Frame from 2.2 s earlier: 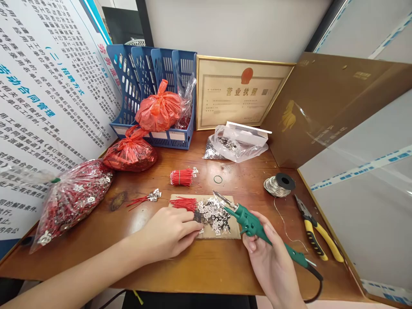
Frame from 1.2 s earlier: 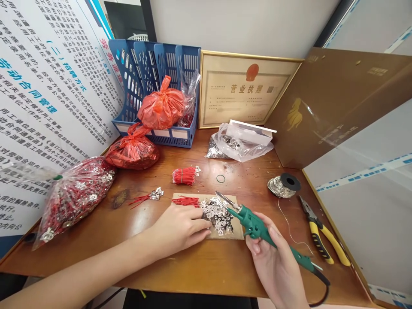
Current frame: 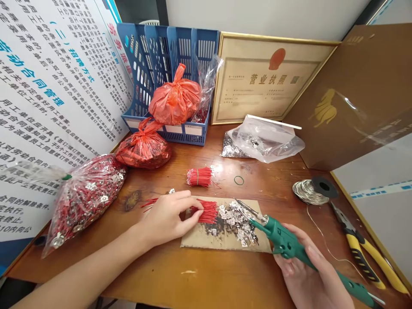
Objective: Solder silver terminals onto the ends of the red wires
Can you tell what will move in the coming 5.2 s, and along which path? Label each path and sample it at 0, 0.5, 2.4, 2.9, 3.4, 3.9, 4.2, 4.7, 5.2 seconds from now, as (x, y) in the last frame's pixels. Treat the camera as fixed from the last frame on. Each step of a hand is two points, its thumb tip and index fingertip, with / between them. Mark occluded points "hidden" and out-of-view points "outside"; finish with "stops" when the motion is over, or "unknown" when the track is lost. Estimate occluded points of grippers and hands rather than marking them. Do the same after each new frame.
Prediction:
green soldering iron: (283, 241) (284, 243) (265, 266) stops
short red wire: (201, 209) (198, 208) (201, 232) stops
left hand: (198, 209)/(201, 212) (197, 206)/(198, 210) (196, 229)/(192, 236) stops
right hand: (306, 241)/(285, 227) (304, 242)/(283, 229) (272, 268)/(263, 249) (273, 268)/(264, 252) (270, 268)/(263, 249) (268, 265)/(262, 248) (271, 269)/(265, 249) (270, 267)/(264, 250) (269, 266)/(264, 249)

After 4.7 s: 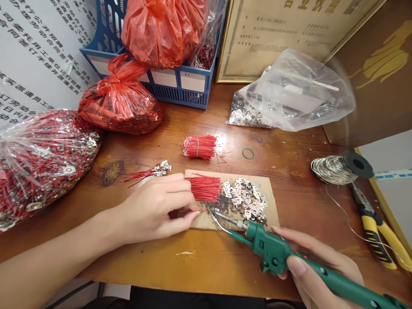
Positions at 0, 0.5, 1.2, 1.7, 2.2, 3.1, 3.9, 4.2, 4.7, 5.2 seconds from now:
green soldering iron: (272, 251) (272, 249) (281, 248) (280, 245) (286, 242) (286, 232) (321, 223) (319, 222) (316, 222) (319, 226)
silver terminal: (212, 211) (212, 211) (212, 211) (212, 211) (213, 212) (160, 173) hidden hidden hidden hidden
short red wire: (200, 211) (200, 211) (200, 211) (202, 212) (200, 213) (136, 180) hidden hidden hidden hidden
silver terminal: hidden hidden hidden hidden hidden hidden hidden hidden (236, 204) (219, 211)
left hand: (196, 207)/(193, 215) (195, 207)/(191, 217) (195, 207)/(190, 216) (195, 208)/(193, 215) (197, 211)/(193, 218) (139, 192)/(146, 187) (249, 224)/(248, 220) (248, 219)/(245, 216) (235, 205)/(232, 208) (211, 209)/(209, 213)
right hand: (281, 252)/(274, 233) (281, 251)/(275, 232) (295, 246)/(281, 228) (301, 249)/(282, 226) (309, 244)/(286, 223) (313, 237)/(286, 213) (360, 230)/(324, 208) (354, 229)/(319, 208) (358, 229)/(318, 206) (366, 235)/(316, 206)

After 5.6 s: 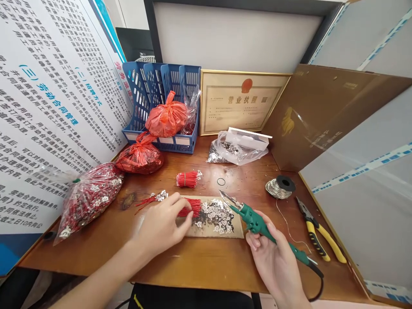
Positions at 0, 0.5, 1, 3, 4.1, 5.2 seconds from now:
green soldering iron: (254, 221) (253, 223) (251, 226) (241, 243) (238, 245) (239, 250)
short red wire: hidden hidden (191, 206) (189, 220) (191, 223) (191, 224)
left hand: (188, 211)/(188, 213) (186, 203)/(185, 207) (188, 204)/(187, 205) (185, 217)/(185, 223) (186, 220)/(184, 225) (186, 221)/(183, 227)
right hand: (269, 220)/(257, 212) (265, 220)/(254, 214) (261, 220)/(253, 216) (249, 238)/(242, 230) (244, 240)/(238, 232) (244, 249)/(242, 238)

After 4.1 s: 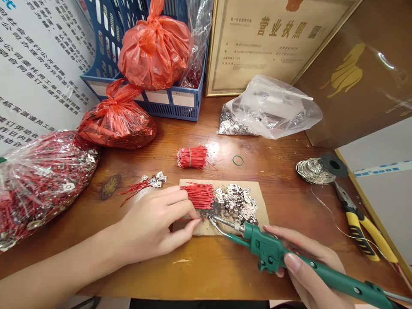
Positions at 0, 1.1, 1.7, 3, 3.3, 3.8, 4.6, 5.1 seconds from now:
green soldering iron: (268, 249) (267, 252) (266, 252) (265, 252) (266, 252) (268, 251) (272, 246) (274, 243)
right hand: (280, 246)/(266, 230) (277, 254)/(268, 234) (276, 252)/(265, 234) (274, 251)/(266, 234) (273, 252)/(266, 235) (278, 251)/(269, 235) (288, 248)/(273, 228) (294, 244)/(273, 225)

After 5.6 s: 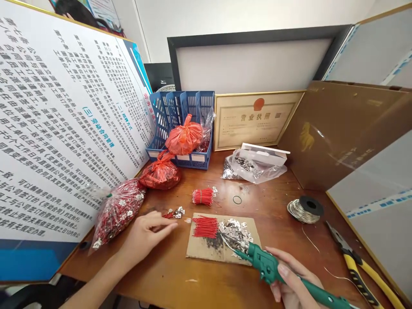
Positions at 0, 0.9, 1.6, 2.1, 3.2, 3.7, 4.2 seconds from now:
green soldering iron: (267, 261) (276, 251) (274, 251) (271, 252) (269, 254) (265, 261) (261, 277)
silver terminal: hidden (236, 259) (221, 247) (216, 245) stops
short red wire: hidden hidden hidden hidden (207, 227) (207, 238) (208, 243)
left hand: (177, 225)/(179, 226) (234, 261)/(234, 259) (217, 250)/(219, 248) (202, 227)/(204, 229) (204, 226)/(205, 230) (199, 235)/(202, 241) (203, 241)/(205, 246)

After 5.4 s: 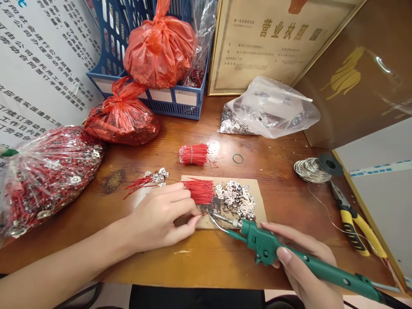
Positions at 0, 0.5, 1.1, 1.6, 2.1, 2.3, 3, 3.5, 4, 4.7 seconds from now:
green soldering iron: (262, 243) (262, 243) (262, 243) (262, 243) (262, 243) (262, 243) (262, 243) (262, 243) (272, 237) (268, 233)
right hand: (273, 244)/(264, 227) (273, 243)/(263, 227) (272, 244)/(264, 228) (272, 243)/(263, 228) (272, 242)/(263, 228) (272, 241)/(263, 228) (272, 243)/(263, 227) (274, 243)/(263, 227) (290, 237)/(275, 222) (286, 233)/(269, 217)

